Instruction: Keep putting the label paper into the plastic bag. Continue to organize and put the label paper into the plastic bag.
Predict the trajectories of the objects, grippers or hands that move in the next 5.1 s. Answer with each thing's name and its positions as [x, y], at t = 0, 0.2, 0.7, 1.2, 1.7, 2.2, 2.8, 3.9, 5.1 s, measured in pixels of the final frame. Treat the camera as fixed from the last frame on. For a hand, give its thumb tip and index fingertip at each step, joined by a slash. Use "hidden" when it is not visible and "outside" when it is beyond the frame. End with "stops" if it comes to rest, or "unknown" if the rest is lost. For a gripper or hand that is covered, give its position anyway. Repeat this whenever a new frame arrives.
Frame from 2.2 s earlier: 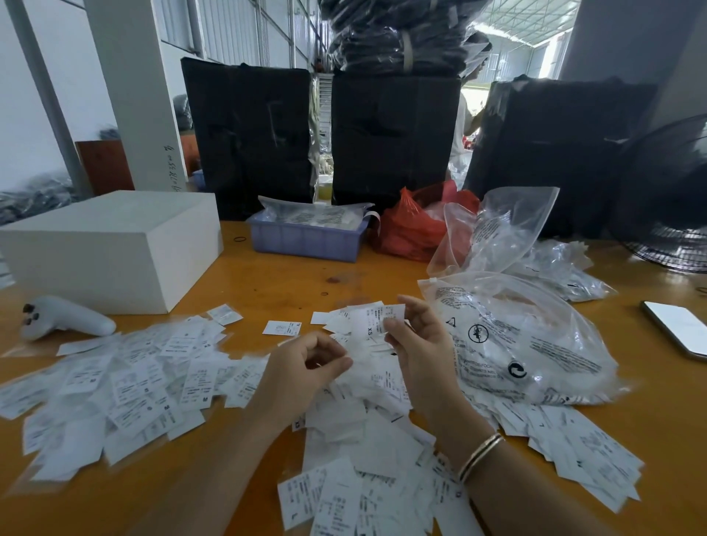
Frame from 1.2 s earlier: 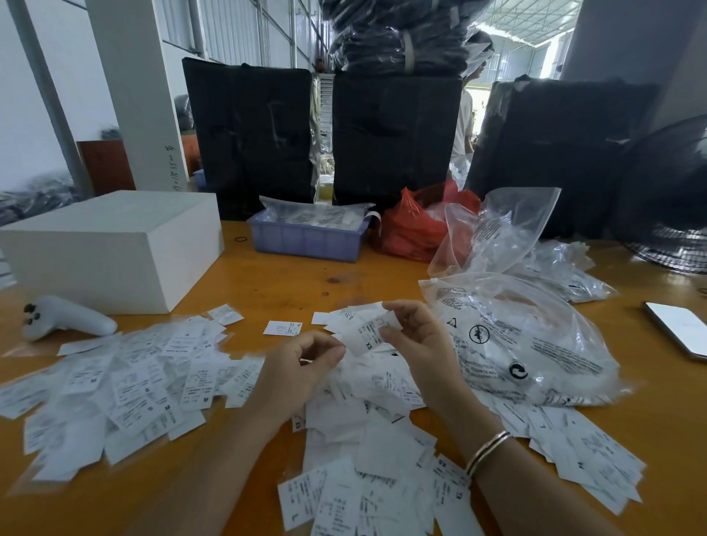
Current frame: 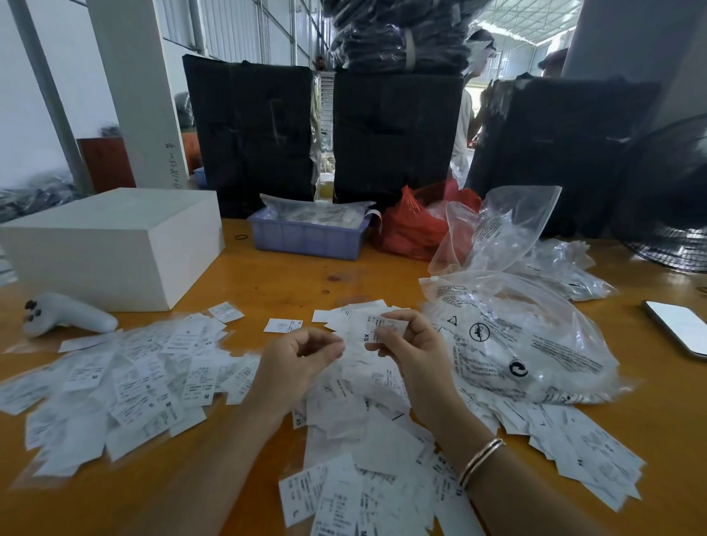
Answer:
white printed label: [384, 329] [379, 336] [375, 340] [390, 328] [369, 349] [393, 326] [390, 329] [386, 333] [377, 336]
right hand: [375, 330]/[379, 320] [372, 333]/[374, 326] [365, 339]/[367, 331] [380, 328]/[382, 320] [362, 347]/[360, 339] [383, 327]/[384, 319] [380, 329]/[381, 321] [376, 334]/[376, 324] [360, 336]/[361, 331]

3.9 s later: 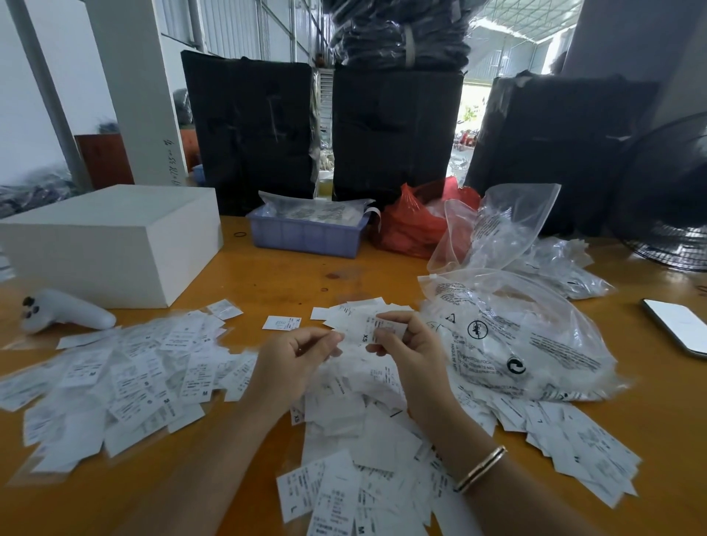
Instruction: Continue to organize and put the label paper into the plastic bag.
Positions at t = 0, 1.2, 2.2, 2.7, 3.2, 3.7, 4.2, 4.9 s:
white printed label: [384, 330] [375, 334] [374, 336] [374, 335] [382, 331] [376, 335] [375, 337] [368, 348]
right hand: [374, 332]/[375, 322] [358, 334]/[359, 328] [358, 334]/[358, 331] [360, 334]/[357, 330] [366, 327]/[362, 326] [360, 331]/[357, 333] [359, 335]/[358, 331] [352, 344]/[348, 344]

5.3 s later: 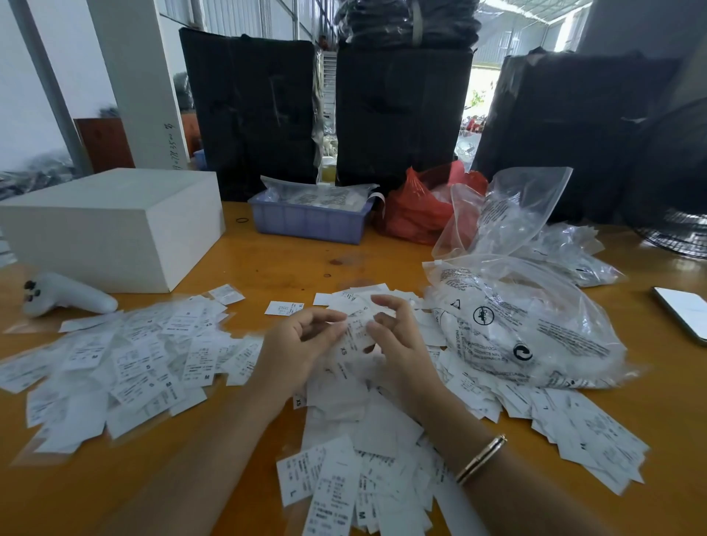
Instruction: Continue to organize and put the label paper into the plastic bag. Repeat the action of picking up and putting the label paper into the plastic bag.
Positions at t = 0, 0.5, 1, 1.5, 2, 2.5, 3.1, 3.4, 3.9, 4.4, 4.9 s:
white printed label: [358, 330] [343, 334] [288, 335] hidden hidden hidden hidden hidden hidden hidden hidden
small clear plastic sleeve: [349, 335] [341, 336] [287, 336] hidden hidden hidden hidden hidden hidden hidden hidden
white printed label: hidden hidden hidden hidden [343, 330] [343, 332] [390, 315] [377, 318] [372, 310] [362, 319] [360, 323]
small clear plastic sleeve: hidden hidden hidden hidden [312, 298] [324, 307] [345, 320] [350, 336] [356, 341] [351, 331] [354, 328]
left hand: [345, 323]/[347, 316] [339, 318]/[337, 313] [292, 304]/[291, 301] [343, 320]/[342, 307] [302, 301]/[311, 304] [315, 305]/[323, 309] [344, 319]/[345, 318] [353, 331]/[351, 328] [357, 336]/[356, 332] [348, 326]/[350, 343] [347, 325]/[347, 321]
right hand: [365, 324]/[363, 300] [360, 321]/[353, 315] [351, 354]/[346, 328] [369, 329]/[354, 342] [353, 343]/[345, 317] [355, 332]/[346, 331] [387, 317]/[376, 305] [373, 320]/[363, 301] [370, 317]/[376, 285] [362, 322]/[359, 294] [372, 317]/[366, 292]

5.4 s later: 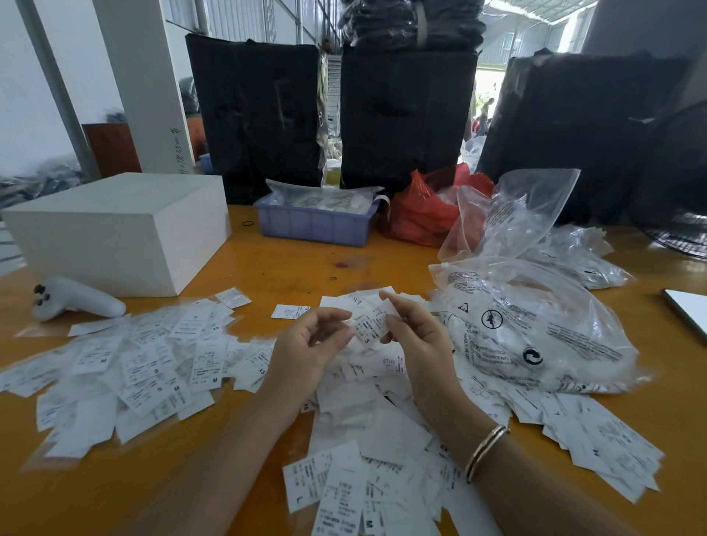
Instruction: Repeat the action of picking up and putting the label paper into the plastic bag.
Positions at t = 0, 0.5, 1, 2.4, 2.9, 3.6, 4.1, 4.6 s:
white printed label: [368, 324] [346, 333] [340, 342] hidden hidden hidden hidden hidden
small clear plastic sleeve: [363, 327] [345, 336] [340, 343] hidden hidden hidden hidden hidden
white printed label: hidden hidden hidden hidden hidden [356, 343] [371, 337] [365, 345]
left hand: [352, 328]/[351, 315] [361, 335]/[353, 317] [362, 346]/[363, 322] [339, 342]/[351, 330] [365, 337]/[354, 302] [338, 321]/[348, 323] [343, 321]/[344, 322] [339, 320]/[341, 321]
right hand: [386, 317]/[377, 294] [359, 328]/[359, 318] [348, 338]/[336, 348] [526, 280]/[523, 304] [352, 325]/[347, 332] [360, 349]/[355, 333] [392, 317]/[375, 299] [364, 328]/[353, 322]

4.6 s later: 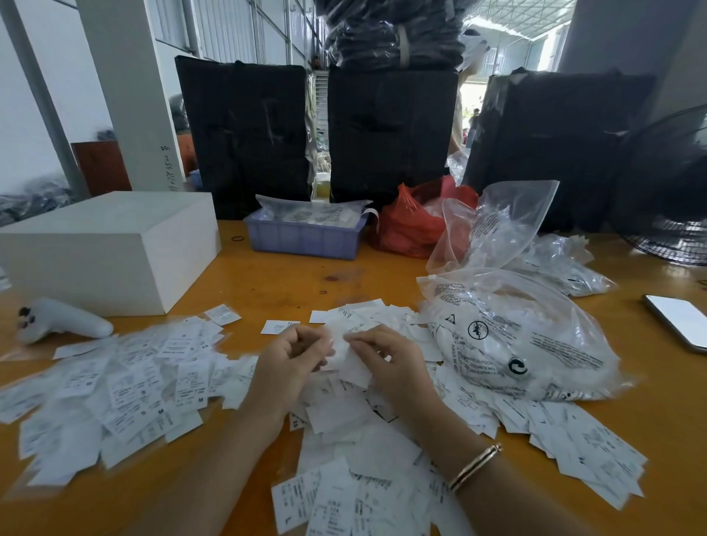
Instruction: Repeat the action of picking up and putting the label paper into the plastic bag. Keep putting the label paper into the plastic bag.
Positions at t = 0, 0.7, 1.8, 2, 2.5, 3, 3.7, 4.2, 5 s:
white printed label: [353, 359] [362, 320] [351, 347] [350, 350] [333, 368] hidden hidden hidden hidden
small clear plastic sleeve: [336, 340] [340, 352] [341, 354] [342, 357] [331, 369] hidden hidden hidden hidden
small clear plastic sleeve: hidden hidden hidden hidden hidden hidden hidden [377, 308] [307, 322]
left hand: [327, 335]/[329, 336] [339, 348]/[334, 347] [340, 344]/[342, 350] [339, 346]/[344, 355] [334, 342]/[338, 340] [277, 320]/[275, 320] [334, 365]/[343, 364] [341, 347]/[343, 333] [296, 328]/[299, 317]
right hand: [353, 342]/[341, 337] [375, 326]/[368, 320] [369, 338]/[347, 316] [367, 339]/[354, 306] [343, 352]/[335, 351] [445, 280]/[430, 269] [493, 321]/[499, 337] [382, 314]/[380, 309] [349, 361]/[343, 336]

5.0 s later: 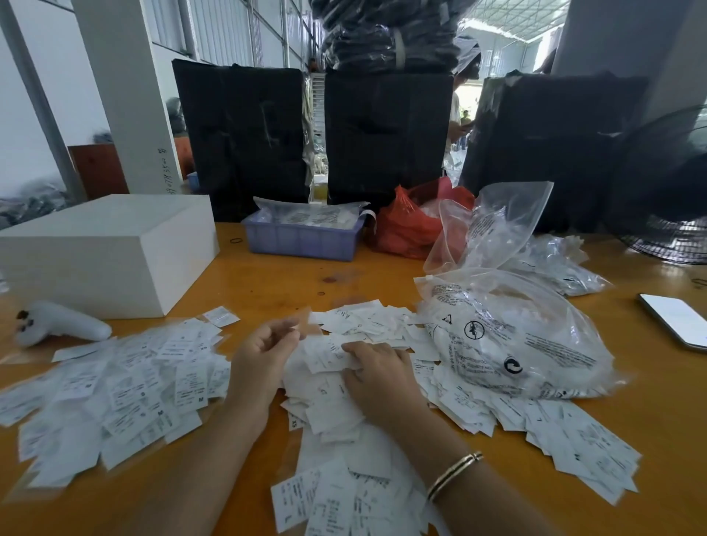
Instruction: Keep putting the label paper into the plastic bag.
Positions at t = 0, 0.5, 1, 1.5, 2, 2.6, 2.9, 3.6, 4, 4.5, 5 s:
white printed label: hidden hidden [342, 356] [340, 348] [344, 345] [347, 327] [346, 326] [357, 318] [354, 321] [337, 341] [341, 351]
small clear plastic sleeve: [305, 323] [298, 328] [293, 339] [329, 328] [330, 337] [323, 327] [321, 326] [317, 325] [317, 325] [315, 334] [330, 350]
left hand: [294, 329]/[297, 318] [291, 323]/[299, 322] [283, 345]/[291, 323] [315, 333]/[306, 309] [325, 334]/[331, 330] [314, 329]/[324, 336] [311, 327]/[319, 338] [301, 320]/[305, 341] [304, 320]/[308, 340] [310, 319]/[315, 333] [317, 330]/[320, 330]
right hand: [346, 361]/[341, 336] [348, 344]/[347, 353] [362, 348]/[341, 344] [345, 334]/[338, 348] [349, 336]/[350, 341] [366, 338]/[353, 333] [362, 341]/[348, 330] [362, 332]/[363, 333] [360, 335]/[359, 334] [345, 350]/[342, 344] [354, 359]/[335, 348]

